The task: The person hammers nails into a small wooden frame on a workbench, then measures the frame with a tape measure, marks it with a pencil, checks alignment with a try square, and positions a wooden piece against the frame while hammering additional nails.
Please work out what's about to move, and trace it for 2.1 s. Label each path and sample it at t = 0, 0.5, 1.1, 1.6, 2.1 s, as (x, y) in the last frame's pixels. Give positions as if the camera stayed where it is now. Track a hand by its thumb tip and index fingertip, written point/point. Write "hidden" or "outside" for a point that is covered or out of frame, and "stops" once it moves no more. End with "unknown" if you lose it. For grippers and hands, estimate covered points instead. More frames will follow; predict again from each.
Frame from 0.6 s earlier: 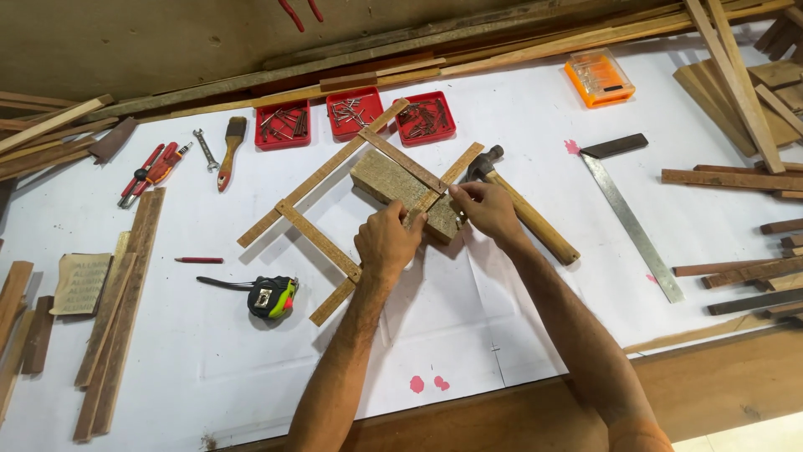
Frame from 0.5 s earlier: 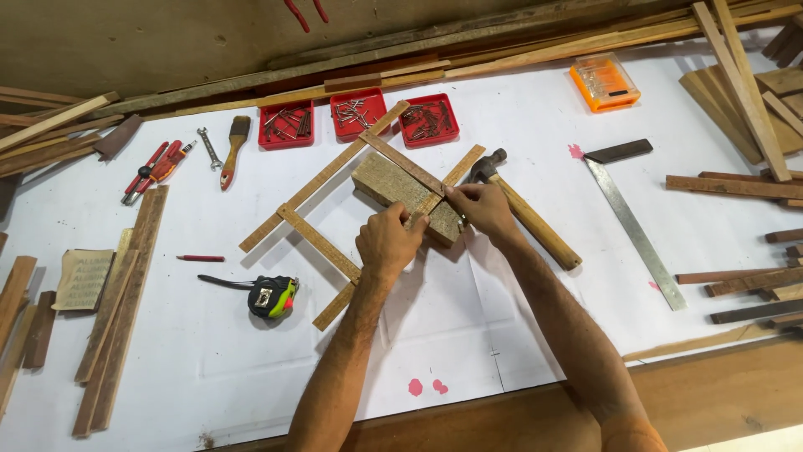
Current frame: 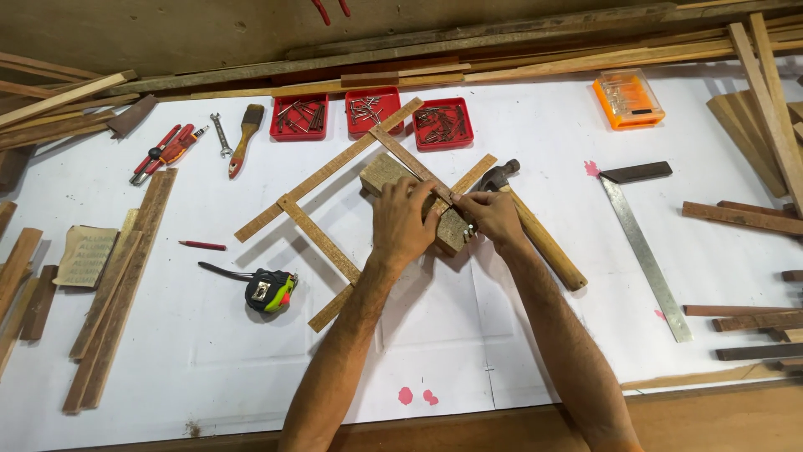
left hand: (440, 214)/(427, 189) (445, 208)/(449, 182) (442, 211)/(447, 185) (446, 211)/(439, 175) (446, 215)/(443, 194)
right hand: (457, 199)/(457, 206) (457, 198)/(454, 204) (459, 202)/(455, 203) (501, 212)/(522, 197) (480, 211)/(476, 203)

